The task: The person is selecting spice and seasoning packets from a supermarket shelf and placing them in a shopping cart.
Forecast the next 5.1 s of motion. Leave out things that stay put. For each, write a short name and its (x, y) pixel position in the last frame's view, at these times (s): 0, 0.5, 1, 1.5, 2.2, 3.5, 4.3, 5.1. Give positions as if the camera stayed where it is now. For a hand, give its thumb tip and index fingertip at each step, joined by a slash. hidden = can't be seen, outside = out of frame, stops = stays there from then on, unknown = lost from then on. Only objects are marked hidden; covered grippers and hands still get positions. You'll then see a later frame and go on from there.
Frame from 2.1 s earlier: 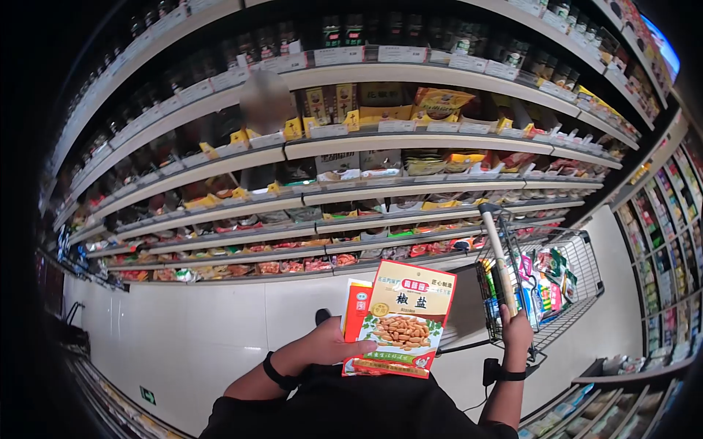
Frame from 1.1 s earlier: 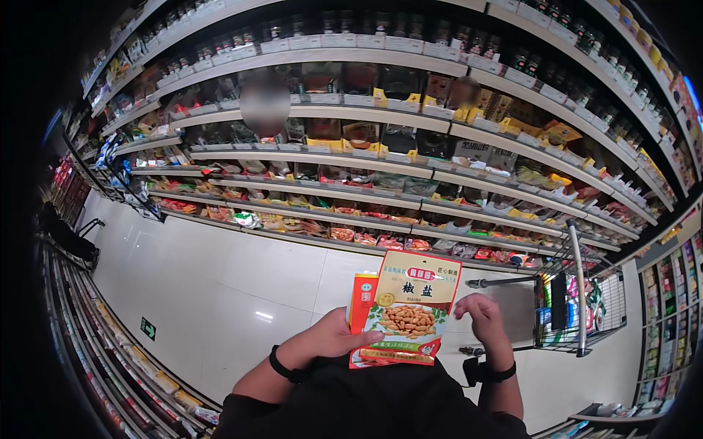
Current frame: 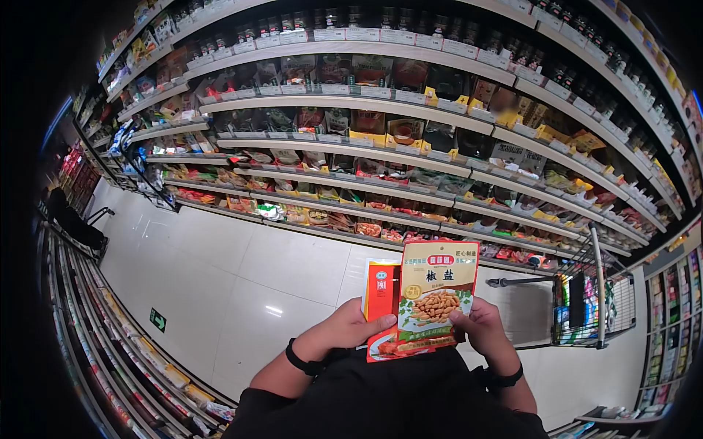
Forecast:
cream pepper-salt seasoning packet: (436, 294) (429, 306) (439, 316) (448, 318) (442, 317) (434, 315) stops
left hand: (393, 321)/(405, 309) (394, 323)/(405, 311) (396, 329)/(405, 316) (395, 329)/(405, 317) (400, 337)/(407, 319) stops
right hand: (453, 313)/(448, 308) (446, 321)/(444, 318) (458, 332)/(452, 327) (448, 352)/(445, 328) (442, 347)/(438, 325) (439, 346)/(434, 328) (455, 320)/(444, 313) (453, 321)/(445, 312)

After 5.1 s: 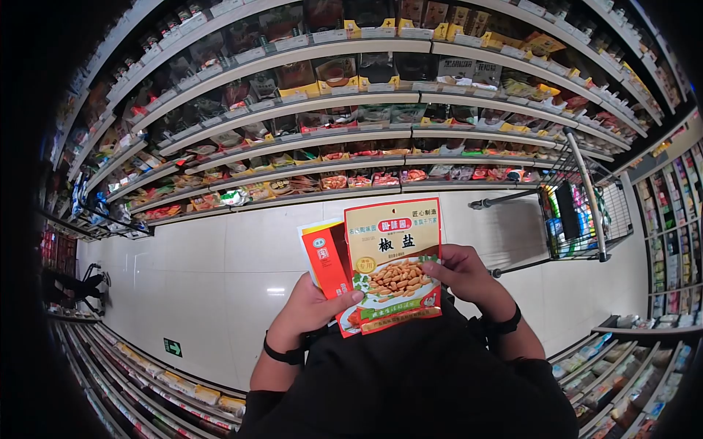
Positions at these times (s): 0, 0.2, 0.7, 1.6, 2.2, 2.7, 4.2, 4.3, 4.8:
cream pepper-salt seasoning packet: (395, 263) (396, 264) (434, 224) (545, 189) (593, 182) (585, 137) (599, 137) (599, 140) (569, 160)
red barbecue seasoning packets: (339, 274) (340, 273) (319, 240) (481, 195) (567, 176) (548, 119) (576, 121) (573, 123) (551, 156)
left hand: (360, 299)/(359, 268) (359, 298)/(360, 268) (319, 257)/(315, 242) (482, 207)/(470, 193) (570, 183)/(563, 175) (549, 121)/(546, 116) (579, 124)/(571, 112) (576, 125)/(567, 113) (559, 168)/(557, 163)
right hand: (424, 266)/(413, 257) (418, 287)/(407, 273) (436, 257)/(427, 240) (544, 211)/(537, 197) (596, 197)/(590, 191) (583, 155)/(581, 151) (607, 155)/(601, 150) (607, 157)/(601, 151) (586, 186)/(581, 177)

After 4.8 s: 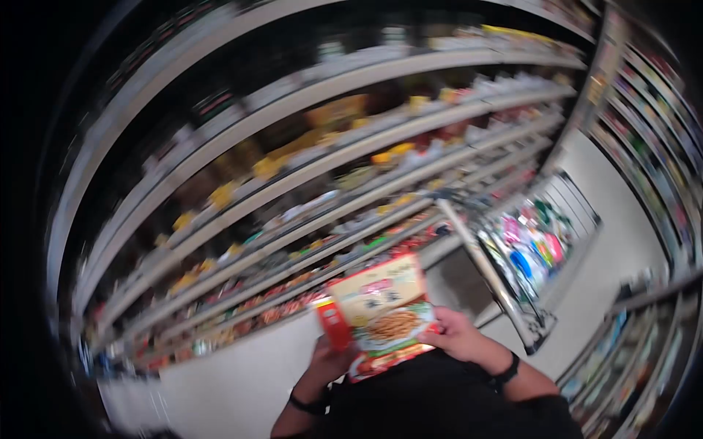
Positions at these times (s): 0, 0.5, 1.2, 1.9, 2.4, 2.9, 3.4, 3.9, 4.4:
cream pepper-salt seasoning packet: (384, 313) (414, 375) outside outside outside (155, 438) (141, 420) (138, 427) (137, 430)
red barbecue seasoning packets: (342, 331) (371, 399) outside outside outside outside (137, 425) (132, 427) (134, 432)
left hand: (358, 342)/(360, 331) (382, 407)/(385, 387) outside outside outside outside (141, 431)/(140, 425) (134, 435)/(137, 430) (135, 437)/(137, 433)
right hand: (421, 338)/(414, 325) (431, 391)/(426, 381) outside outside outside (158, 435)/(160, 434) (149, 426)/(150, 423) (148, 434)/(149, 431) (145, 436)/(147, 433)

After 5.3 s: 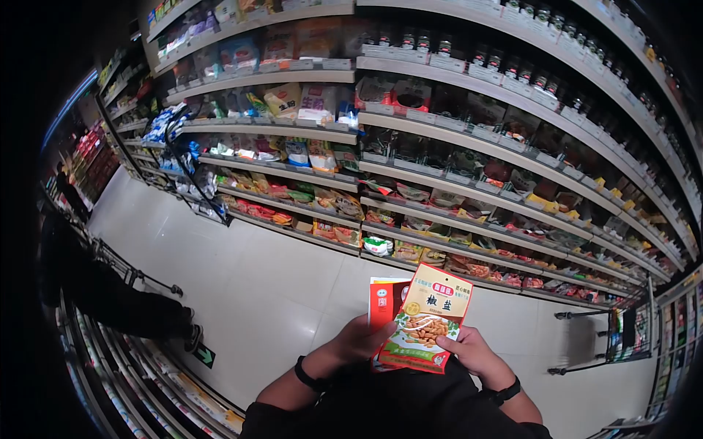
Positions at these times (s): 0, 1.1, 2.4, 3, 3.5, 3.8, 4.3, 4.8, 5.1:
cream pepper-salt seasoning packet: (429, 318) (430, 318) (432, 325) (433, 323) (436, 321) (434, 320) (432, 319) (439, 324) (452, 330)
red barbecue seasoning packets: (387, 314) (388, 310) (387, 315) (387, 315) (391, 311) (391, 309) (386, 308) (393, 317) (412, 315)
left hand: (396, 328)/(403, 321) (396, 326)/(402, 319) (401, 335)/(405, 320) (398, 335)/(401, 320) (408, 335)/(411, 318) (410, 333)/(413, 317) (405, 336)/(408, 322) (406, 337)/(405, 326) (420, 337)/(420, 325)
right hand: (439, 339)/(430, 336) (440, 338)/(431, 334) outside (542, 408)/outside (517, 427)/outside outside outside outside outside

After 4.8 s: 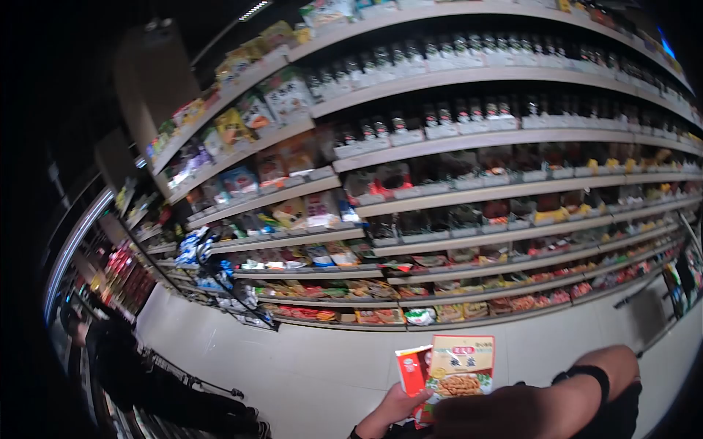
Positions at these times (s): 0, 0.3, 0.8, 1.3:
cream pepper-salt seasoning packet: (461, 373) (477, 375) (555, 337) (644, 334)
red barbecue seasoning packets: (417, 378) (436, 371) (512, 349) (628, 324)
left hand: (431, 391)/(431, 382) (446, 388)/(448, 378) (530, 380)/(528, 363) (635, 340)/(632, 333)
right hand: outside outside (648, 376)/(654, 346) (660, 345)/(661, 330)

